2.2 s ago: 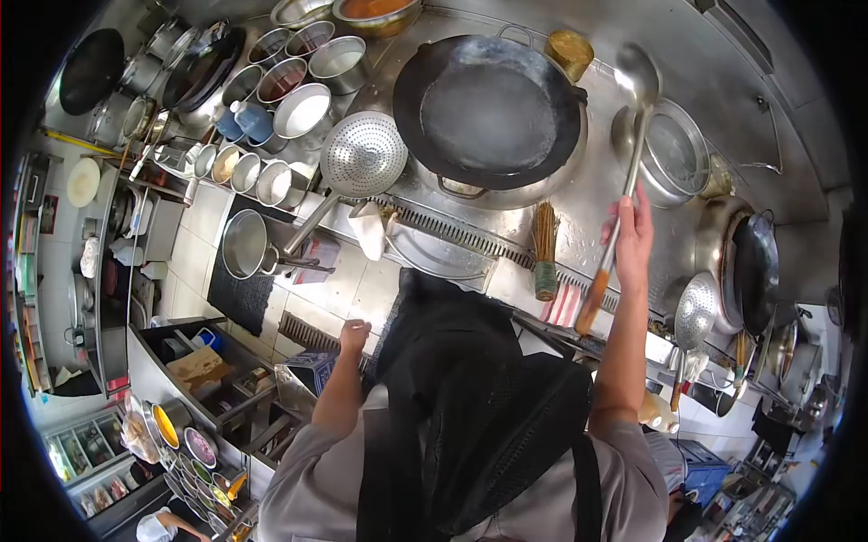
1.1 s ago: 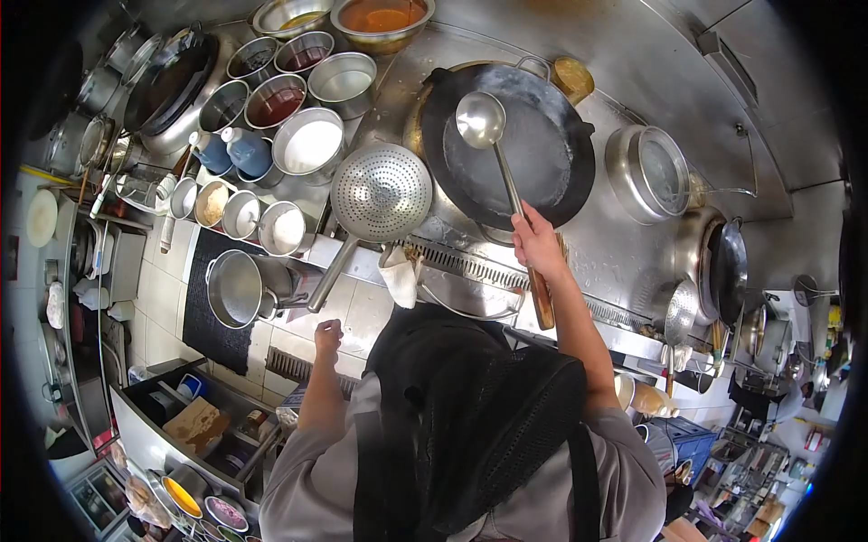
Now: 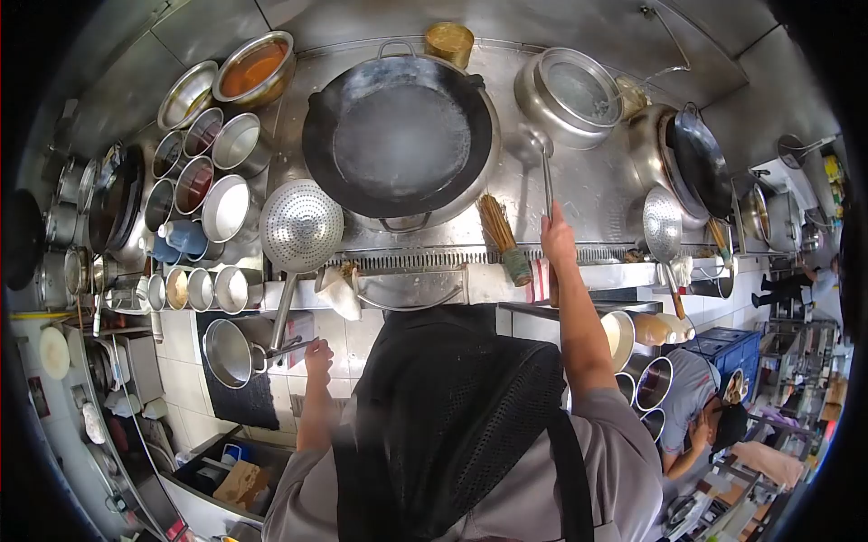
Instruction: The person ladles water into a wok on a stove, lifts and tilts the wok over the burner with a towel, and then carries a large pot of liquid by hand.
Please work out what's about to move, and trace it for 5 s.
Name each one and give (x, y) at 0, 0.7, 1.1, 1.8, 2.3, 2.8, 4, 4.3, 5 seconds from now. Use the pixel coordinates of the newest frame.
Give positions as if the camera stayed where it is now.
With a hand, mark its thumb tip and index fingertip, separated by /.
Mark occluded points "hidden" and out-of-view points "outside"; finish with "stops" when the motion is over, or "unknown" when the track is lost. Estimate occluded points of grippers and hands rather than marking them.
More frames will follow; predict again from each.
long steel ladle with wooden handle: (549, 203) (445, 151) (438, 144) (441, 149) (438, 161) (484, 156) (512, 161) (421, 159) (442, 167)
left hand: (326, 340)/(324, 341) (332, 354)/(331, 354) (338, 376)/(338, 377) (333, 365)/(333, 364) (332, 364)/(332, 364) (332, 365)/(332, 364) (344, 363)/(343, 363) (336, 359)/(334, 360) (333, 373)/(333, 375)
right hand: (546, 217)/(557, 200) (446, 165)/(449, 151) (440, 157)/(445, 144) (446, 162)/(448, 149) (443, 174)/(441, 163) (502, 163)/(497, 166) (512, 188)/(516, 172) (428, 175)/(430, 161) (456, 171)/(447, 168)

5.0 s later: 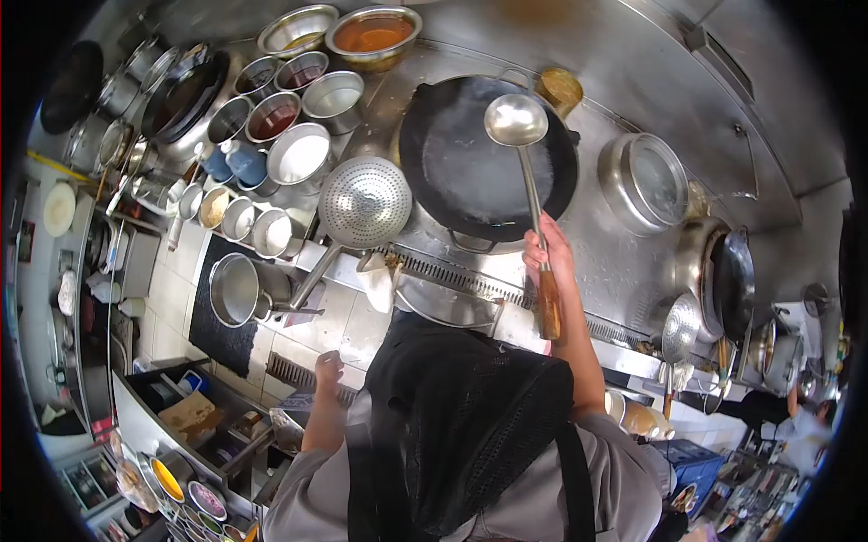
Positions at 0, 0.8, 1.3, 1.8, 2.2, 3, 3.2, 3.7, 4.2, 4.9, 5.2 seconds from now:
long steel ladle with wooden handle: (536, 210) (593, 288) (667, 233) (670, 180) (664, 199) (646, 131) (613, 99) (659, 182) (665, 209) (607, 96) (641, 134)
left hand: (337, 352)/(335, 353) (351, 326)/(350, 326) (354, 328)/(350, 328) (382, 374)/(379, 382) (385, 369)/(382, 368) (379, 363)/(374, 365) (376, 374)/(374, 376) (371, 360)/(366, 361) (379, 355)/(374, 356) (371, 372)/(368, 373) (376, 370)/(372, 373)
right hand: (547, 220)/(539, 213) (588, 302)/(601, 293) (666, 237)/(672, 236) (676, 180)/(679, 185) (664, 207)/(671, 201) (655, 130)/(657, 135) (617, 101)/(618, 106) (658, 191)/(669, 182) (670, 209)/(671, 213) (609, 99)/(608, 102) (637, 144)/(643, 134)

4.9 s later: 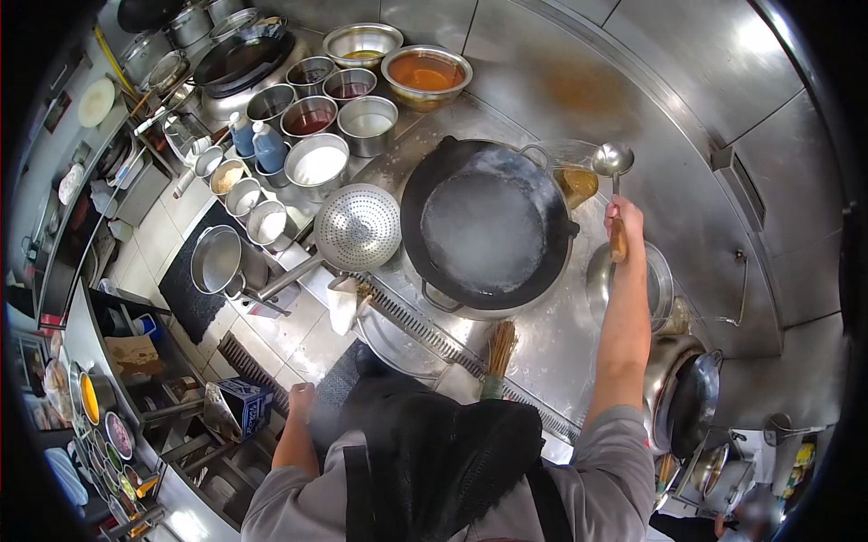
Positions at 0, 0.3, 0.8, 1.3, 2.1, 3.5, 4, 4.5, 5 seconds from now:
long steel ladle with wooden handle: (616, 196) (638, 240) (632, 355) (555, 374) (531, 372) stops
left hand: (312, 385)/(308, 385) (316, 384)/(312, 386) (327, 350)/(322, 349) (317, 380)/(315, 380) (313, 378)/(310, 376) (268, 396)/(266, 399) (268, 385)/(269, 382) (279, 380)/(278, 383) (310, 381)/(316, 371)
right hand: (614, 199)/(612, 203) (628, 249)/(637, 241) (616, 367)/(635, 361) (545, 398)/(564, 385) (523, 396)/(541, 389) (421, 452)/(424, 448) (420, 441)/(422, 437) (423, 446)/(423, 443) (513, 407)/(521, 402)

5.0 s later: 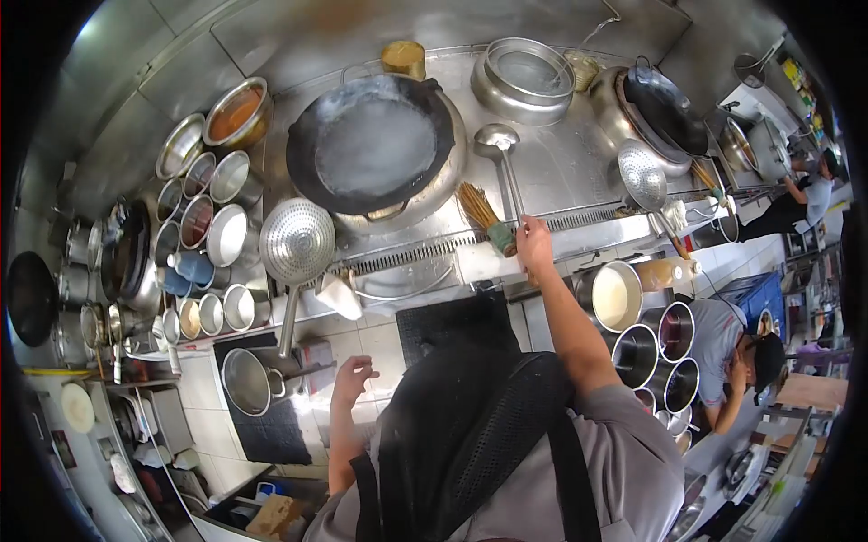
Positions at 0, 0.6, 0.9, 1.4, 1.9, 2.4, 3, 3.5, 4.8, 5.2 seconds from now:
long steel ladle with wooden handle: (517, 201) (545, 150) (556, 109) (544, 111) (547, 104) (557, 84) (537, 58) (554, 101) (552, 63) (544, 66)
left hand: (371, 371)/(369, 361) (515, 185)/(516, 169) (556, 128)/(553, 115) (566, 81)/(542, 83) (558, 90)/(543, 82) (487, 185)/(481, 185) (436, 255)/(427, 251) (405, 292)/(400, 290) (402, 356)/(402, 356) (403, 385)/(404, 381)
right hand: (522, 227)/(524, 219) (559, 164)/(567, 148) (566, 98)/(567, 100) (556, 108)/(557, 110) (559, 102)/(564, 95) (560, 67)/(567, 69) (543, 50)/(541, 53) (555, 99)/(553, 98) (547, 55)/(550, 57) (543, 69)/(547, 55)

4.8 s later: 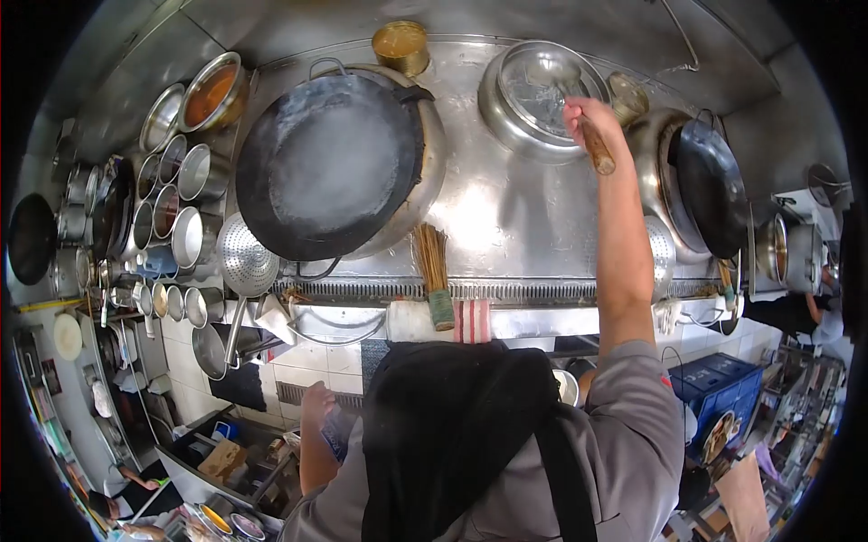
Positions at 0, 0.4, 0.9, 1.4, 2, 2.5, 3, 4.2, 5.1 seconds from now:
long steel ladle with wooden handle: (572, 108) (561, 108) (517, 246) (451, 299) (448, 309) stops
left hand: (324, 387)/(325, 386) (326, 404)/(328, 401) (310, 379)/(311, 376) (293, 408)/(295, 406) (291, 429)/(296, 427) (253, 491)/(263, 483) (281, 524)/(243, 508) (304, 499)/(312, 499) (257, 453)/(261, 451)
right hand: (567, 99)/(570, 104) (555, 117)/(570, 96) (514, 279)/(527, 255) (452, 320)/(459, 296) (403, 340)/(395, 322) (284, 491)/(263, 452) (258, 482)/(257, 468) (297, 486)/(300, 473) (286, 449)/(285, 441)

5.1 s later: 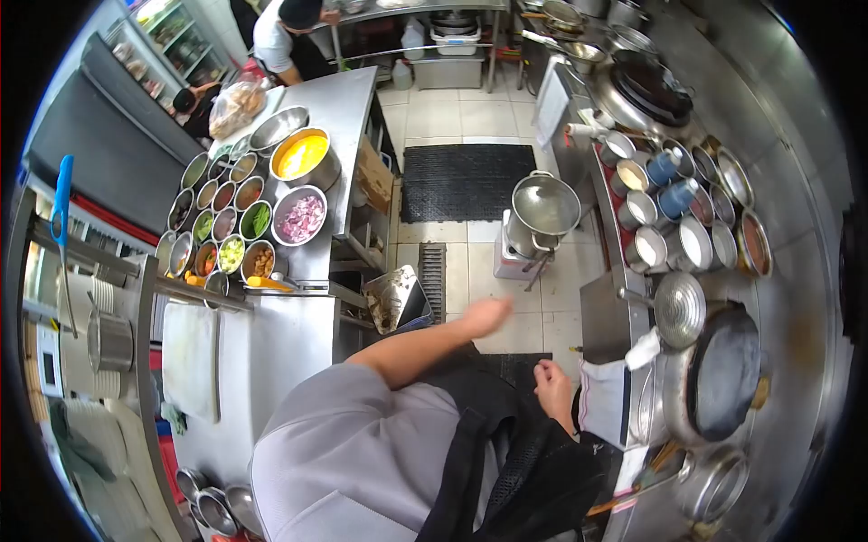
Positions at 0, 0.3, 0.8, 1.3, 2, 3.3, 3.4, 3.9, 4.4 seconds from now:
left hand: (511, 312)/(502, 311) (385, 322)/(381, 316) (408, 192)/(406, 191) (400, 197)/(394, 197) (410, 106)/(411, 108) (471, 59)/(472, 60) (497, 56)/(499, 58) (488, 103)/(488, 106) (491, 168)/(491, 179)
right hand: (539, 369)/(543, 364) (527, 349)/(524, 343) (519, 172)/(520, 173) (492, 118)/(492, 122) (504, 78)/(505, 83) (427, 138)/(425, 144) (426, 136)/(421, 139) (431, 174)/(432, 176) (403, 195)/(404, 195)

